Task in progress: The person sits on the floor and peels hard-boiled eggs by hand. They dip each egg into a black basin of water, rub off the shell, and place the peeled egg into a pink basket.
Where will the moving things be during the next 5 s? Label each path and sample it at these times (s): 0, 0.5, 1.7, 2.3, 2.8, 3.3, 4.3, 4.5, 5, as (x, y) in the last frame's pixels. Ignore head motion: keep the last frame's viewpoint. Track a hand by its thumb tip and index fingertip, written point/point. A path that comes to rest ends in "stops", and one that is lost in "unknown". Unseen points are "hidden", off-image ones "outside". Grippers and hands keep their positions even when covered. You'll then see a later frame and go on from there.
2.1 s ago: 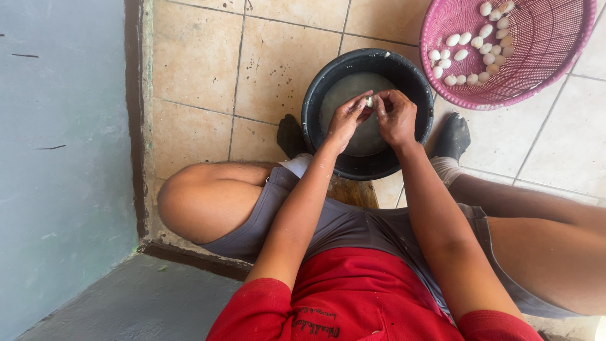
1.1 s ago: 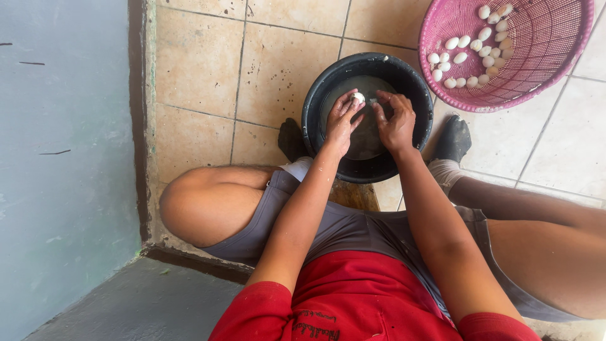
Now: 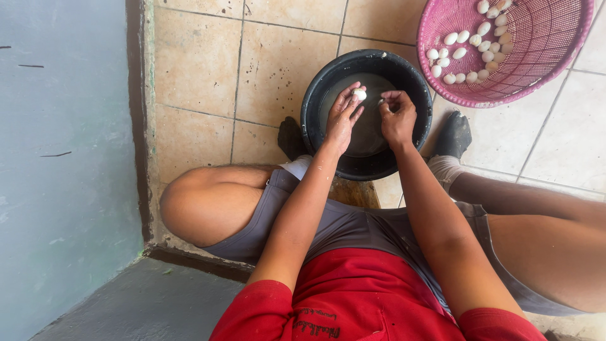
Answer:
left hand: (356, 98)/(358, 86) (359, 98)/(366, 89) (367, 101)/(370, 86) (361, 99)/(363, 84) stops
right hand: (383, 99)/(384, 98) (375, 95)/(374, 98) (376, 92)/(376, 94) (377, 93)/(378, 93) (376, 95)/(378, 96) (370, 98)/(369, 100) (363, 100)/(365, 94) (369, 96)/(369, 95) (373, 93)/(374, 90)

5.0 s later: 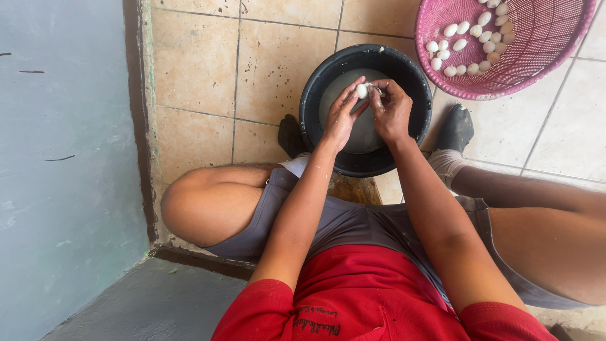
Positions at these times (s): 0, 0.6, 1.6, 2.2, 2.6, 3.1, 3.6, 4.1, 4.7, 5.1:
small boiled egg: (362, 91) (358, 92) hidden (474, 79) stops
left hand: (355, 92)/(362, 79) (353, 90)/(361, 77) (371, 100)/(378, 113) (362, 106)/(368, 104) (356, 118)/(357, 115) (355, 118)/(357, 114) (352, 115)/(355, 110) (352, 113)/(355, 108) (350, 114)/(356, 108) (349, 105)/(359, 101)
right hand: (370, 89)/(371, 85) (368, 90)/(369, 86) (365, 151)/(368, 135) (365, 153)/(365, 148) (353, 157)/(354, 156) (349, 159)/(351, 161) (357, 126)/(362, 137) (374, 100)/(368, 117) (384, 91)/(377, 109) (367, 101)/(362, 89)

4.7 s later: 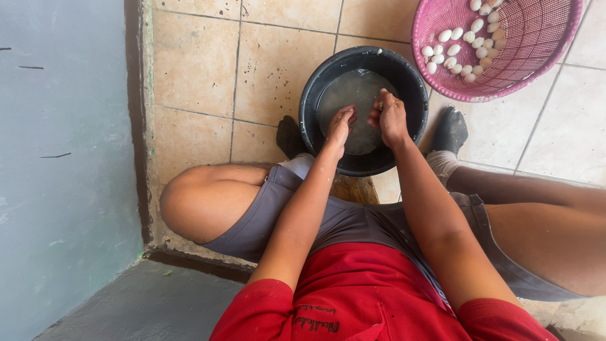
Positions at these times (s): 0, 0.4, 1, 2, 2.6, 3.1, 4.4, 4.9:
small boiled egg: (381, 103) (369, 98) (360, 103) (357, 100) (359, 100) (358, 99) (358, 95) (355, 94)
left hand: (350, 110)/(355, 106) (349, 102)/(359, 98) (355, 101)/(359, 101) (352, 101)/(358, 94) (356, 102)/(361, 94) (357, 98)/(363, 90) (353, 96)/(356, 86) (347, 92)/(355, 88)
right hand: (383, 88)/(377, 105) (367, 96)/(363, 86) (362, 108)/(360, 94) (361, 101)/(365, 104) (363, 96)/(366, 99) (363, 96)/(366, 97) (366, 95)/(366, 97) (372, 90)/(371, 93)

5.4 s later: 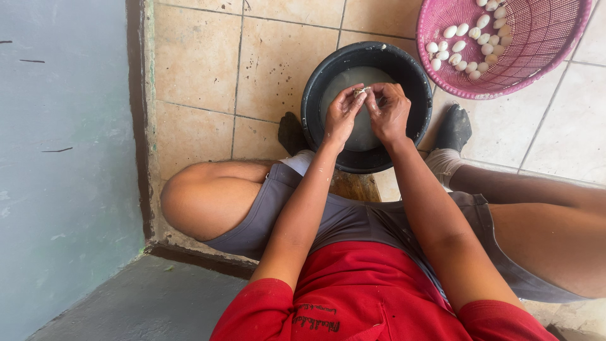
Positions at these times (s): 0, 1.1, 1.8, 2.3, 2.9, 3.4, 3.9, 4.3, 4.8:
small boiled egg: (361, 92) (361, 97) (363, 95) (361, 95) (351, 105) (384, 92) (424, 76) (462, 60) outside
left hand: (361, 94)/(364, 85) (361, 97)/(368, 86) (359, 99)/(354, 77) (353, 93)/(361, 87) (346, 101)/(358, 99) (347, 129)/(347, 123) (368, 104)/(373, 105) (432, 53)/(440, 47) (355, 133)/(349, 115)
right hand: (367, 92)/(370, 92) (368, 97)/(373, 97) (382, 87)/(381, 91) (381, 86)/(379, 88) (387, 92)/(385, 91) (362, 133)/(368, 116) (368, 142)/(370, 128) (378, 128)/(377, 119) (372, 149)/(371, 143)

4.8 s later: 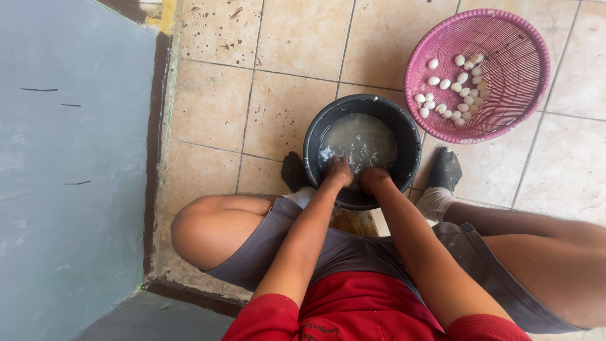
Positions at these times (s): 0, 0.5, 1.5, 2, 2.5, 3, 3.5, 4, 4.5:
small boiled egg: hidden hidden hidden hidden hidden (350, 156) (350, 147) (357, 144) (353, 140)
left hand: (351, 171)/(345, 154) (348, 183)/(350, 177) (350, 177)/(350, 177) (359, 152)/(367, 165) (359, 192)/(360, 192) (350, 153)/(348, 156) (351, 146)/(351, 142) (358, 144)/(358, 139) (354, 141)/(353, 137)
right hand: (366, 185)/(366, 180) (362, 186)/(358, 180) (361, 171)/(364, 165) (364, 158)/(367, 157) (365, 158)/(369, 147) (364, 153)/(366, 145) (356, 158)/(355, 139) (357, 151)/(361, 140) (359, 144)/(361, 140)

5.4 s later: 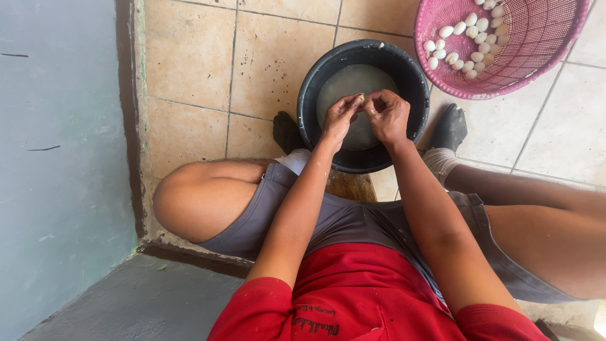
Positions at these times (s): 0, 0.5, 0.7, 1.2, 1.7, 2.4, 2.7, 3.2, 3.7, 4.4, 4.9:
left hand: (359, 100)/(363, 96) (357, 93)/(367, 89) (352, 94)/(357, 86) (352, 94)/(364, 89) (355, 92)/(361, 85) (355, 88)/(364, 82) (353, 88)/(363, 82) (353, 89)/(369, 87) (356, 92)/(358, 82) (354, 91)/(362, 82) (352, 92)/(364, 85)
right hand: (368, 99)/(369, 100) (371, 96)/(369, 97) (369, 96)/(370, 93) (370, 97)/(370, 97) (372, 95)/(372, 91) (374, 95)/(372, 95) (378, 93)/(380, 87) (372, 95)/(374, 95) (367, 98)/(368, 93) stops

